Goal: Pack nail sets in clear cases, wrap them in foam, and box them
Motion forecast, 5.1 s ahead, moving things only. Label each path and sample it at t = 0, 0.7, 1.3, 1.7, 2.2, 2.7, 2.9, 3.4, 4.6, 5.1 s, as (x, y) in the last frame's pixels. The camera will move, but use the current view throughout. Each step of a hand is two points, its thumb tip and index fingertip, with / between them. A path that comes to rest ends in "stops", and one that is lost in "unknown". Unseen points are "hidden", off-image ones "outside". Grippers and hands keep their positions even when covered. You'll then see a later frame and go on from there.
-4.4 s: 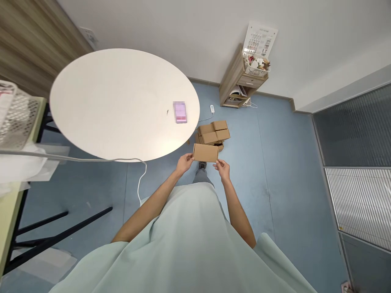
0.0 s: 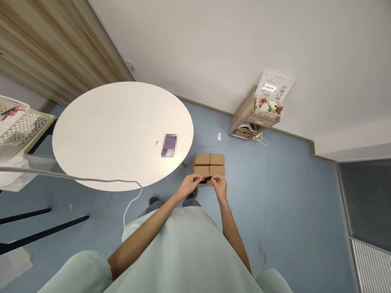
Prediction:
left hand: (202, 178)/(205, 179) (112, 190)/(124, 186) (85, 180)/(97, 175) (116, 164)/(124, 162) (117, 163)/(125, 162) (80, 174)/(93, 171) (39, 184)/(56, 180) outside/(12, 180) (5, 151)/(23, 138) (1, 151)/(20, 141)
right hand: (212, 178)/(213, 178) (138, 189)/(150, 188) (148, 158)/(154, 159) (170, 144)/(170, 144) (172, 145)/(172, 145) (148, 155)/(151, 154) (113, 169)/(118, 169) (48, 182)/(58, 182) (18, 164)/(35, 166) (22, 173)/(41, 174)

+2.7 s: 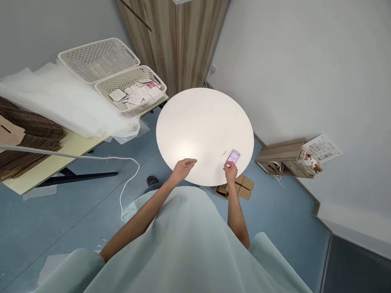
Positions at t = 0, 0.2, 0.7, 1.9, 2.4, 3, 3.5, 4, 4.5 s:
press-on nail set card: hidden hidden hidden hidden hidden (154, 101) (183, 135) (191, 137) (178, 129)
left hand: (195, 163)/(198, 162) (173, 159)/(178, 158) (153, 148)/(161, 148) (137, 112)/(148, 106) (134, 111)/(143, 106) (149, 94)/(152, 92) (187, 127)/(189, 124) (186, 135)/(189, 135) (175, 121)/(186, 131)
right hand: (226, 164)/(225, 163) (205, 165)/(205, 165) (175, 159)/(177, 160) (165, 137)/(168, 141) (166, 145)/(170, 149) (173, 131)/(174, 133) (187, 140)/(187, 145) (199, 131)/(197, 135) (185, 120)/(185, 125)

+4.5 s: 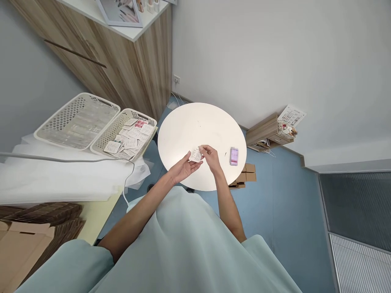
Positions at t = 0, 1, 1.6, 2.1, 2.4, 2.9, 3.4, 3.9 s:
left hand: (192, 150)/(199, 153) (182, 145)/(191, 151) (193, 152)/(195, 149) (192, 150)/(191, 149) (194, 149)/(192, 152) (195, 151)/(195, 157) (197, 149)/(194, 148) (199, 152)/(196, 153)
right hand: (201, 147)/(199, 149) (200, 144)/(199, 150) (201, 144)/(201, 148) (204, 145)/(203, 149) (206, 146)/(205, 149) (205, 151)/(205, 154) (203, 162)/(204, 163) (203, 163)/(204, 161)

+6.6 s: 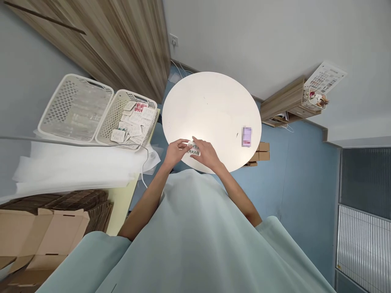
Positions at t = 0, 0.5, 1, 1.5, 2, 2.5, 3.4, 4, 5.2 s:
press-on nail set card: (194, 149) (184, 147) stops
clear hinged plastic case: hidden hidden hidden hidden hidden (77, 112) (187, 145) (214, 157) (207, 152)
left hand: (195, 146)/(190, 143) (162, 141)/(163, 138) (124, 139)/(126, 135) (94, 127)/(79, 120) (108, 116)/(97, 118) (94, 114)/(74, 103) (189, 153)/(181, 124) (217, 164)/(213, 142) (209, 157)/(196, 134)
right hand: (191, 155)/(190, 137) (182, 153)/(182, 139) (170, 145)/(167, 147) (147, 145)/(145, 147) (152, 146)/(150, 149) (156, 146)/(152, 148) (186, 158)/(190, 145) (211, 168)/(211, 150) (215, 152)/(214, 156)

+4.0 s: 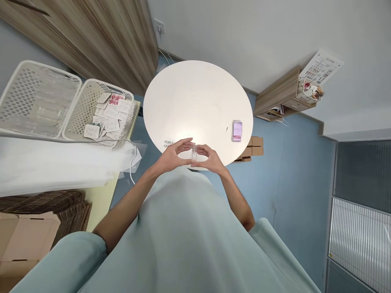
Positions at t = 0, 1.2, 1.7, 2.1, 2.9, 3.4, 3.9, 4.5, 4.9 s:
press-on nail set card: (169, 143) (169, 143) (169, 143) (169, 143) (172, 146) (191, 143) (204, 155) (202, 161) (197, 160)
clear hinged plastic case: (194, 154) (188, 149) (186, 156) (168, 163) (137, 171) (164, 163) (195, 161) (203, 160) (197, 159)
left hand: (196, 162)/(194, 138) (188, 154)/(175, 129) (183, 157)/(176, 139) (164, 159)/(157, 144) (131, 168)/(125, 158) (160, 160)/(156, 148) (195, 159)/(192, 145) (201, 157)/(198, 143) (193, 156)/(191, 142)
right hand: (190, 166)/(191, 146) (197, 148)/(197, 152) (196, 144)/(196, 149) (176, 144)/(176, 151) (174, 150)/(175, 144) (193, 146)/(196, 143) (208, 158)/(214, 155) (209, 162)/(208, 158) (203, 157)/(204, 154)

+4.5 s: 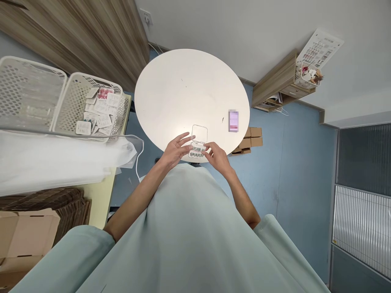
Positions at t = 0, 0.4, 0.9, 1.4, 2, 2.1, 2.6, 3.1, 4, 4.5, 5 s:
press-on nail set card: (197, 151) (190, 149) (180, 152) (175, 143) (180, 144) (180, 144) (173, 145) (163, 141) (155, 143) (152, 144) (152, 144)
clear hinged plastic case: (197, 150) (190, 149) (180, 150) (176, 143) (180, 144) (180, 144) (173, 145) (163, 141) (155, 143) (152, 144) (152, 144)
left hand: (194, 146)/(191, 133) (186, 145)/(184, 131) (175, 147)/(173, 134) (168, 134)/(171, 130) (174, 139)/(174, 130) (173, 138)/(173, 130) (170, 149)/(168, 145) (159, 145)/(157, 143) (141, 158)/(142, 153) (94, 174)/(97, 168) (80, 180)/(84, 173)
right hand: (203, 152)/(202, 147) (197, 145)/(198, 144) (187, 122)/(187, 126) (181, 146)/(183, 145) (186, 148)/(189, 154) (185, 148)/(189, 154) (177, 147)/(182, 153) (168, 145)/(168, 148) (154, 147)/(156, 149) (92, 162)/(93, 154) (96, 158)/(98, 153)

